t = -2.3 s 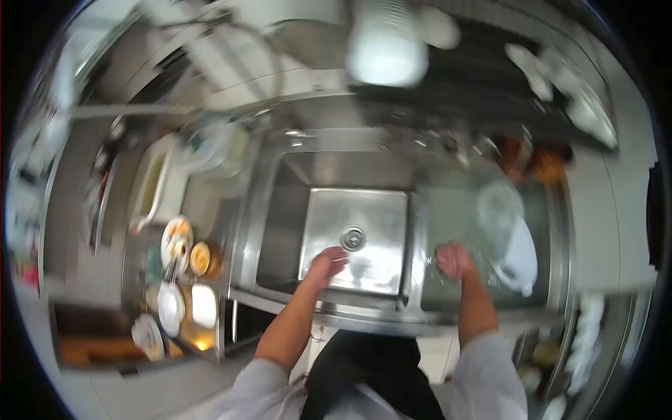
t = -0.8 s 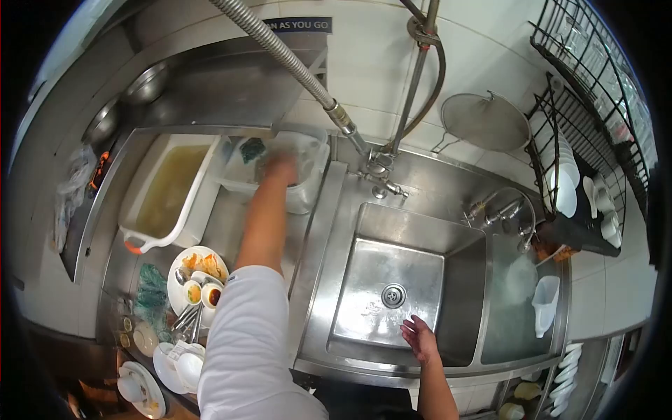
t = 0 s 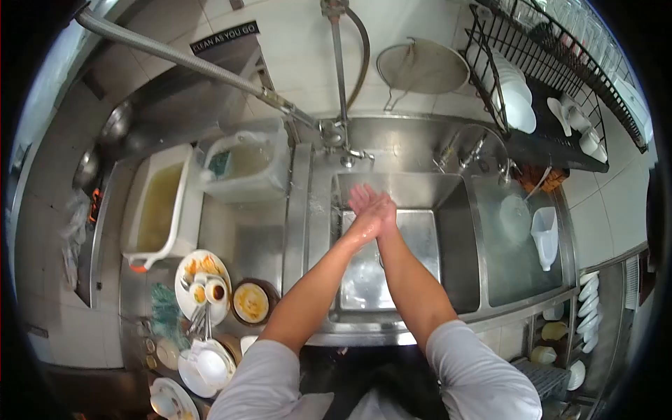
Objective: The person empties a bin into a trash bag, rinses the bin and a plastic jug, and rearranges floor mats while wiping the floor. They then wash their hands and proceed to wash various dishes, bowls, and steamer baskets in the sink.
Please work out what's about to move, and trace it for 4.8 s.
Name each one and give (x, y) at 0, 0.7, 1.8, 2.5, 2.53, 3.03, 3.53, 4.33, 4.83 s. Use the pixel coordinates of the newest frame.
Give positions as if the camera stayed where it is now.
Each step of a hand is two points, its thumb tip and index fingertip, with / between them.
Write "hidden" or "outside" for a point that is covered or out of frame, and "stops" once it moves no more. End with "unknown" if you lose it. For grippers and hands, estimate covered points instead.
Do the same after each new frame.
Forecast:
left hand: (366, 193)/(366, 188) (407, 199)/(402, 203) (450, 252)/(443, 251) (371, 212)/(368, 217) (373, 208)/(367, 212) (255, 156)/(257, 164) (360, 206)/(350, 203) (426, 250)/(425, 239) (428, 224)/(433, 231)
right hand: (378, 192)/(360, 188) (407, 235)/(411, 218) (395, 217)/(389, 222) (383, 222)/(365, 226) (384, 219)/(366, 224) (400, 237)/(391, 240) (362, 206)/(342, 203) (397, 239)/(392, 243) (440, 201)/(439, 203)

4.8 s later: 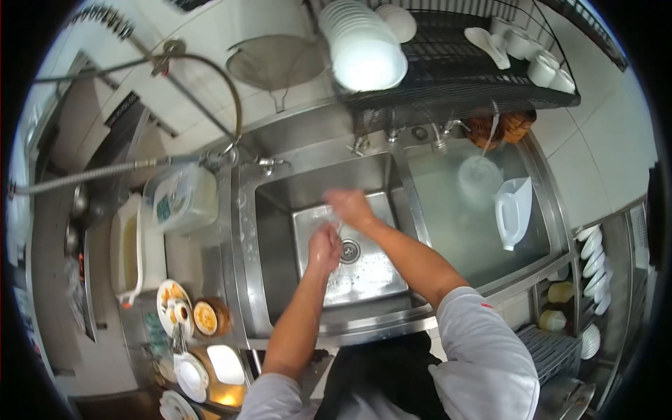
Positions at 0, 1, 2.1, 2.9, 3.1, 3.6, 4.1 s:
white square dish: (226, 363) (226, 363) (226, 363) (226, 363) (226, 363) (226, 362) (350, 261)
left hand: (328, 224)/(334, 230) (367, 137)/(372, 131) (363, 215)/(363, 214) (370, 212)/(366, 203) (358, 268)/(358, 257) (234, 373)/(234, 373) (330, 272)/(327, 271)
right hand: (334, 197)/(337, 198) (388, 146)/(371, 144) (450, 199)/(440, 202) (356, 198)/(351, 207) (377, 203)/(375, 200) (441, 211)/(450, 206) (406, 221)/(423, 208)

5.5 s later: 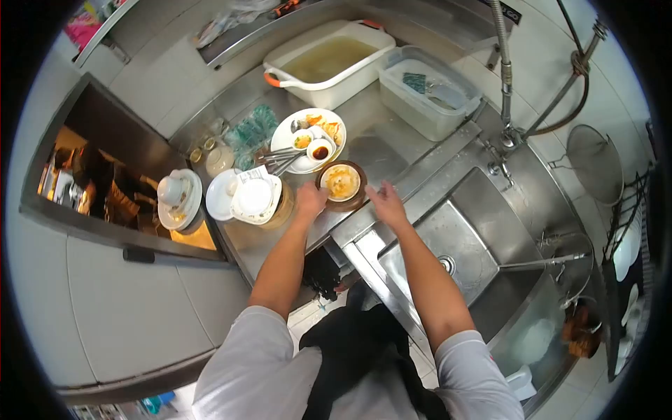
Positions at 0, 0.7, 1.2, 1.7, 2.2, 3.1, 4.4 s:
small bowl with orange residue: (340, 183) (440, 235) (478, 265) (523, 266) (519, 269) (444, 93) hidden
dark brown steamer basket: (341, 187) (451, 237) (518, 325) (519, 347) (517, 359) stops
small white bowl: (254, 196) (254, 196) (254, 196) (254, 196) (254, 196) (254, 196) (311, 172)
left hand: (323, 189)/(316, 189) (433, 225)/(434, 224) (476, 256)/(476, 259) (520, 264)/(521, 261) (531, 258)/(526, 252) (443, 103)/(433, 92) (314, 174)/(308, 157)
right hand: (370, 190)/(384, 184) (456, 244)/(473, 248) (525, 338)/(522, 339) (535, 316)/(542, 325) (531, 263)/(530, 262) (536, 255)/(531, 257) (549, 254)/(546, 250)

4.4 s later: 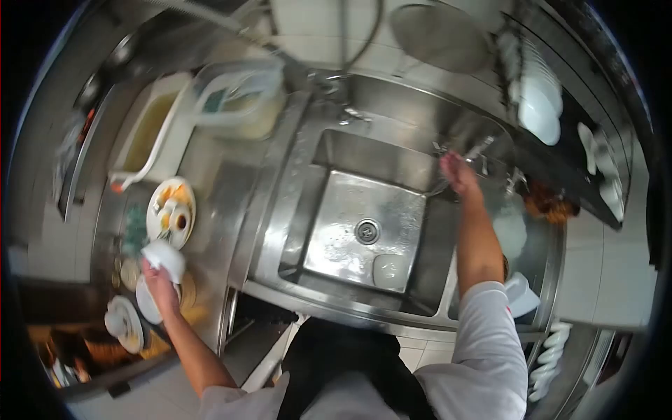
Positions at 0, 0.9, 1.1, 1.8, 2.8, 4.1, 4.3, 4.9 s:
small white bowl: (164, 259) (431, 192) (429, 190) (166, 214) (187, 178) stops
sauce-stained plate with sauce dishes and cutlery: (171, 213) (171, 213) (171, 213) (171, 213) (164, 220) (207, 172) stops
bamboo steamer with square dish and receipt: (181, 288) (181, 288) (181, 288) (181, 288) (181, 288) (181, 288) (181, 288) (164, 289)
clear drinking glass: hidden hidden hidden hidden hidden (151, 252) (159, 233) (157, 221)
glass with brown residue: hidden hidden hidden hidden (139, 255) (137, 248) (141, 237) (157, 202)
left hand: (168, 258)/(159, 246) (441, 183)/(436, 172) (432, 185)/(427, 176) (163, 231)/(154, 234) (177, 249)/(168, 247) (148, 254)/(144, 254) (154, 237)/(153, 236) (149, 302)/(146, 310)
right hand: (456, 157)/(452, 155) (444, 194)/(441, 187) (444, 186)/(445, 176) (424, 193)/(419, 191) (359, 247)/(360, 239) (391, 265)/(389, 258) (387, 268)/(386, 262) (394, 270)/(394, 263)

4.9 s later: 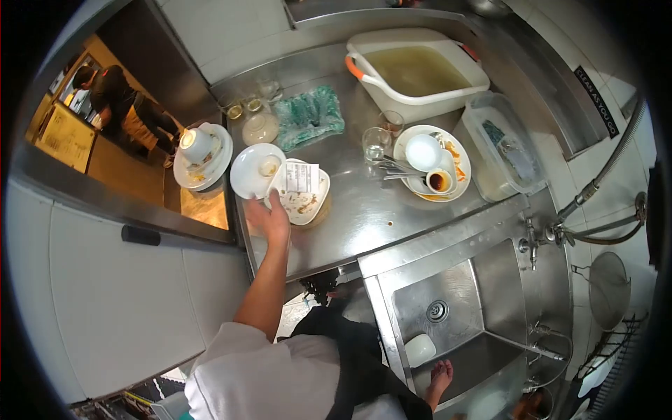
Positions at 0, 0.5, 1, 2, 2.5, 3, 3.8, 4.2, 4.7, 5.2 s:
bamboo steamer with square dish and receipt: (301, 194) (336, 155) stops
round white plate with small cup: (257, 172) (257, 172) (260, 171) (345, 222) stops
stack of plates with upturned bowl: (202, 155) (202, 155) (202, 155) (200, 156) (213, 163) (252, 169) (485, 311) (468, 296) (459, 282) (458, 282)
left hand: (281, 192)/(263, 189) (255, 176)/(255, 187) (250, 189)/(242, 194) (217, 159)/(224, 157) (229, 173)/(226, 168) (248, 202)/(247, 189) (462, 312)/(464, 305) (450, 301)/(452, 297) (440, 288)/(440, 283) (502, 328)/(500, 331)
right hand: (444, 363)/(447, 359) (448, 342)/(451, 336) (438, 358)/(440, 353) (416, 332)/(415, 327) (415, 321)/(413, 316) (461, 367)/(465, 364) (482, 377)/(491, 383) stops

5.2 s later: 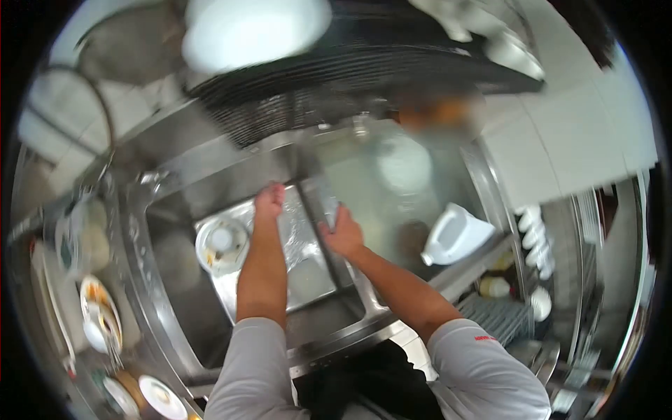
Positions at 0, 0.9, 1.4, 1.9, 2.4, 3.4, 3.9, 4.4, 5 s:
white plastic jug: (457, 235) (429, 235) (400, 246) (404, 225) (240, 302) (55, 328) (52, 314) hidden outside
left hand: (269, 184)/(273, 186) (310, 147)/(311, 145) (322, 116)/(331, 112) (355, 214)/(355, 210) (237, 312)/(226, 288) (57, 322)/(53, 318) (45, 307)/(52, 311) unknown
right hand: (325, 225)/(341, 207) (407, 218)/(410, 212) (399, 223)/(403, 220) (424, 201)/(415, 200) (249, 274)/(255, 261) (211, 400)/(189, 386) (209, 398)/(188, 386) (214, 400)/(193, 387) (385, 354)/(391, 341)

